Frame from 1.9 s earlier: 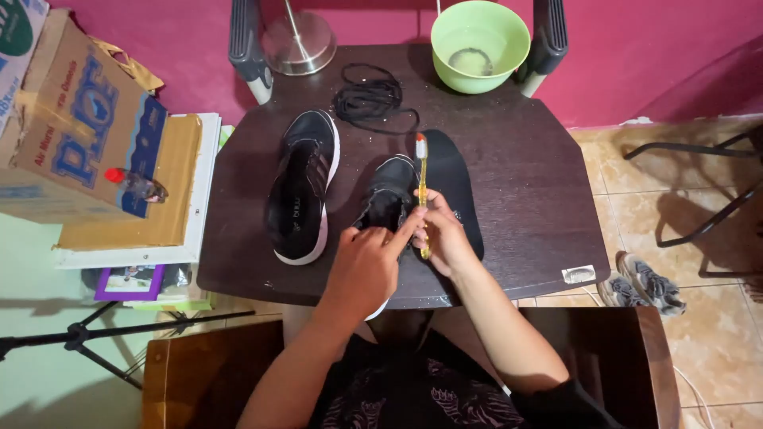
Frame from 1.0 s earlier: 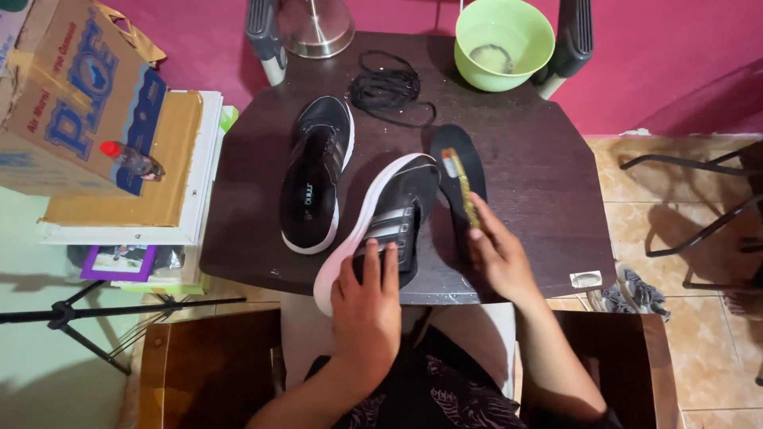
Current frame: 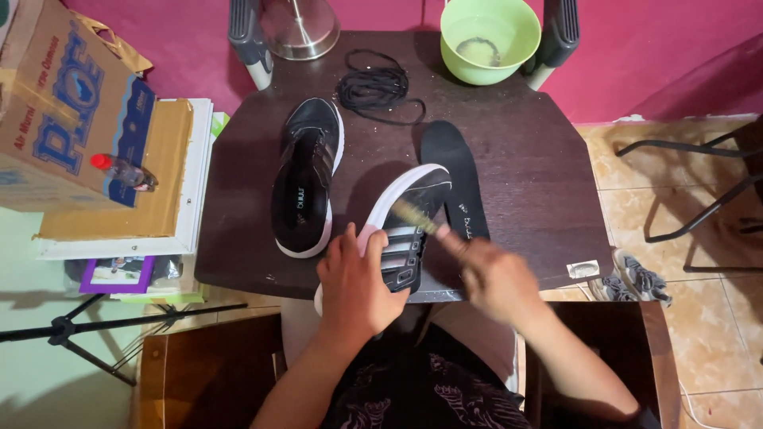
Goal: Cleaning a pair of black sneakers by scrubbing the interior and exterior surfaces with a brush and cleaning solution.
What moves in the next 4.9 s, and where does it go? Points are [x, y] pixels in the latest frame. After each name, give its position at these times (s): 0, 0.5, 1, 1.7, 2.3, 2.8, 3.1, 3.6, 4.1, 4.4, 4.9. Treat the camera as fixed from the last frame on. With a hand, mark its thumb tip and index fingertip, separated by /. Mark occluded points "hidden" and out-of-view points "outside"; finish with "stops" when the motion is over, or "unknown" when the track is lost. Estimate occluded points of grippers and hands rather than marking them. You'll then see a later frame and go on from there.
yellow toothbrush: [436, 232] [425, 243] [420, 233] [421, 225] [427, 214] [434, 218] [447, 210] [477, 167] [496, 49] [509, 40] [522, 64]
black sneaker without insole: [393, 235] [394, 237] [391, 236] [390, 250] [379, 251] [375, 248] [375, 248] [374, 244] [378, 245] stops
left hand: [401, 287]/[382, 243] [403, 288]/[384, 248] [399, 281]/[378, 241] [375, 271]/[366, 245] [356, 271]/[354, 243] [359, 256]/[353, 238] [353, 252]/[350, 236] [353, 250]/[349, 229] [350, 254]/[349, 243] [348, 253]/[349, 243] [361, 240]/[358, 212]
right hand: [468, 270]/[440, 233] [461, 278]/[431, 250] [454, 270]/[429, 241] [455, 256]/[428, 228] [459, 245]/[430, 216] [469, 246]/[437, 224] [480, 238]/[447, 216] [503, 188]/[485, 189] [517, 45]/[519, 39] [529, 50]/[512, 39] [530, 82]/[523, 63]

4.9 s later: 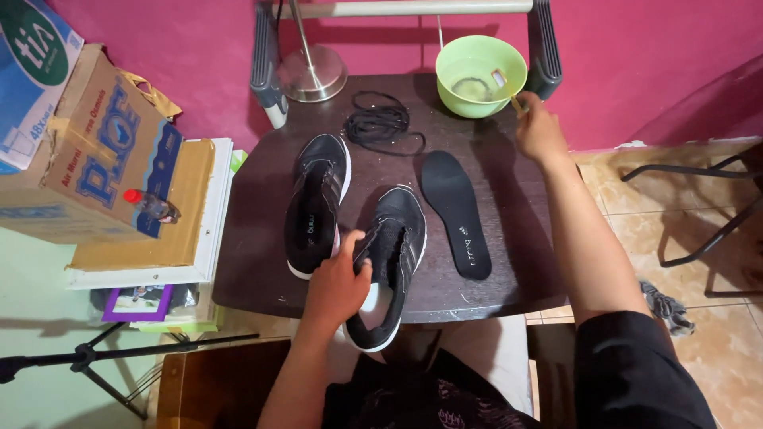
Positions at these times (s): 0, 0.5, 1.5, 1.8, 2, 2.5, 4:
yellow toothbrush: [514, 101] [510, 99] [423, 229] [424, 216] [416, 219] [414, 209] [443, 230]
left hand: [368, 262]/[365, 236] [371, 240]/[378, 222] [417, 284]/[384, 239] [405, 281]/[385, 247] [404, 281]/[385, 247] [400, 285]/[383, 250] [395, 279]/[379, 247]
right hand: [523, 116]/[516, 100] [465, 132]/[471, 123] [452, 253]/[422, 232] [458, 242]/[425, 218] [450, 244]/[418, 222] [448, 232]/[414, 215] [472, 244]/[440, 231]

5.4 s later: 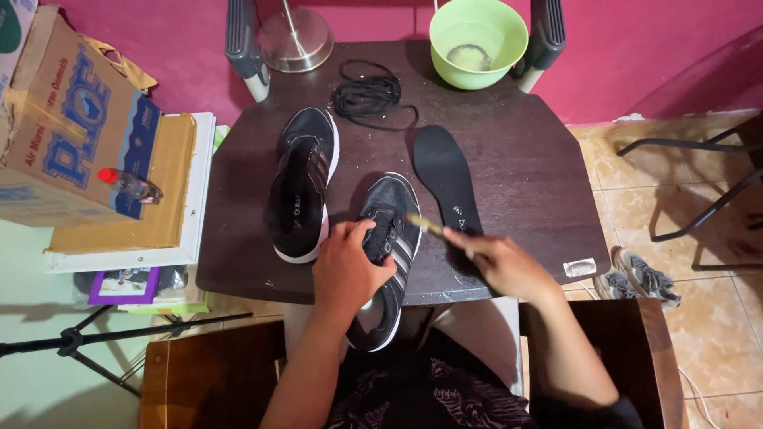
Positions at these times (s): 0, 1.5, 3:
yellow toothbrush: [445, 232] [430, 211] [485, 58]
left hand: [387, 264]/[371, 228] [389, 263]/[378, 233] [412, 296]/[394, 255]
right hand: [476, 263]/[446, 246] [462, 243]/[432, 217] [498, 73]/[505, 67]

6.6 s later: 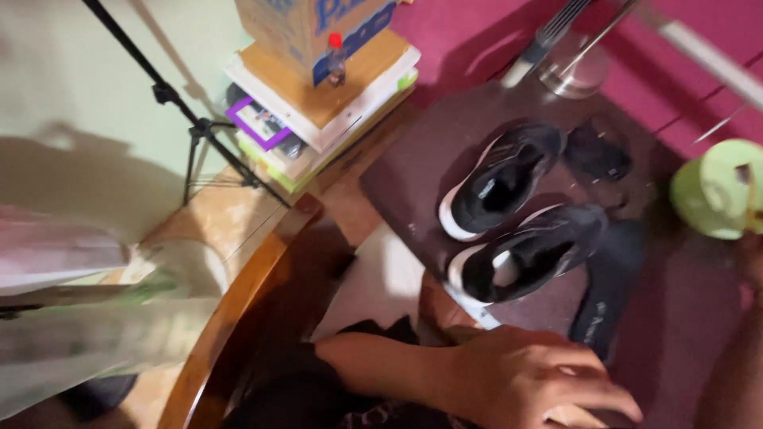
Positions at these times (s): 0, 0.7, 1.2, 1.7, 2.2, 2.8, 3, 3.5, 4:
yellow toothbrush: hidden hidden [762, 207] [730, 209] [730, 206] [720, 209] [736, 224] [761, 210] [754, 210]
black sneaker without insole: [531, 255] [531, 255] [536, 249] [546, 253] [552, 249] [552, 249] [559, 252] [530, 240] [532, 240]
left hand: [482, 321]/[592, 381] [582, 357]/[596, 326] [571, 325]/[595, 287] [529, 303]/[566, 271] outside [571, 346]/[577, 317] [565, 312]/[572, 272] [537, 266]/[531, 247] [530, 259]/[541, 240]

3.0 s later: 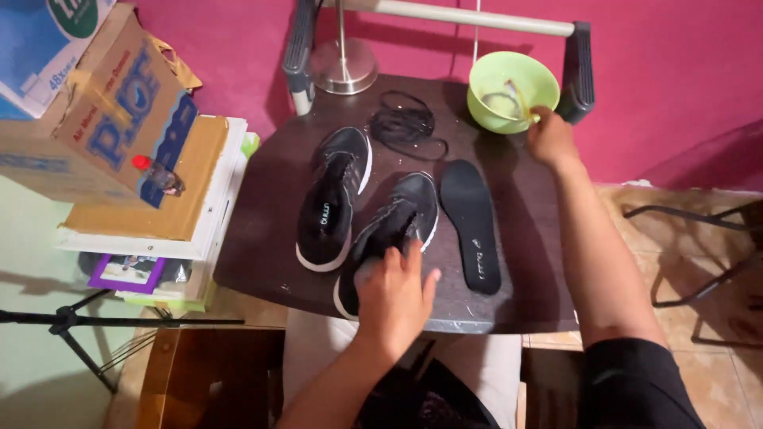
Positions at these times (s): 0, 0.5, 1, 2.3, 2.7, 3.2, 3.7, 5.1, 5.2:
yellow toothbrush: [526, 111] [524, 94] [521, 97] [460, 227] [432, 231] [433, 231] [434, 230] [433, 180] [419, 204]
left hand: [434, 278]/[416, 243] [405, 249]/[392, 236] [396, 247]/[394, 226] [400, 235]/[401, 218] [392, 225]/[396, 212] [386, 224]/[393, 207] [386, 223]/[394, 206] [403, 249]/[405, 232] [403, 248]/[405, 231]
right hand: [535, 120]/[531, 104] [523, 119]/[524, 99] [530, 111]/[528, 91] [471, 247]/[457, 224] [457, 241]/[437, 223] [456, 237]/[435, 229] [455, 237]/[436, 231] [456, 199]/[427, 181] [448, 217]/[418, 197]

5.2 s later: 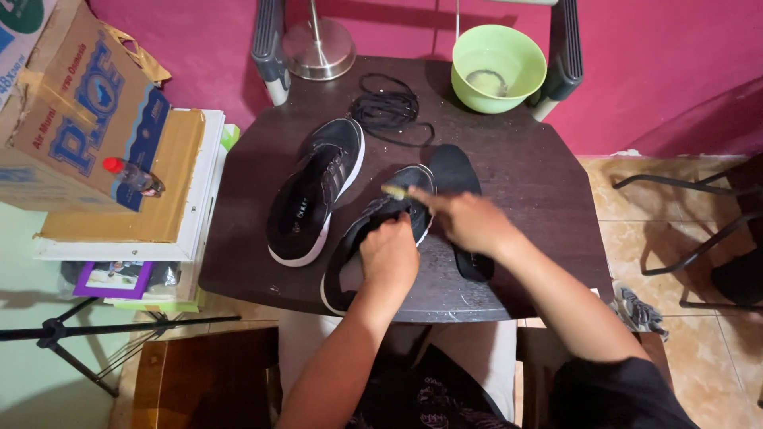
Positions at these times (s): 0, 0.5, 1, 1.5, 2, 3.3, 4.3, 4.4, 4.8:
yellow toothbrush: [417, 198] [410, 191] [415, 186] [424, 217] [441, 208] [443, 234] [422, 247] [425, 250] [437, 216]
black sneaker without insole: [377, 236] [376, 236] [382, 239] [391, 242] [394, 244] [389, 227] [380, 235] stops
left hand: [402, 243]/[403, 225] [399, 238]/[403, 222] [399, 278]/[376, 204] [401, 268]/[402, 247] [406, 267]/[405, 257] [386, 258]/[373, 231] [363, 245]/[359, 221] stops
right hand: [448, 210]/[417, 190] [434, 205]/[406, 183] [432, 197]/[410, 185] [422, 237]/[414, 197] [450, 230]/[431, 195] [451, 269]/[442, 232] [437, 277]/[426, 241] [441, 272]/[429, 236] [448, 248]/[437, 210]

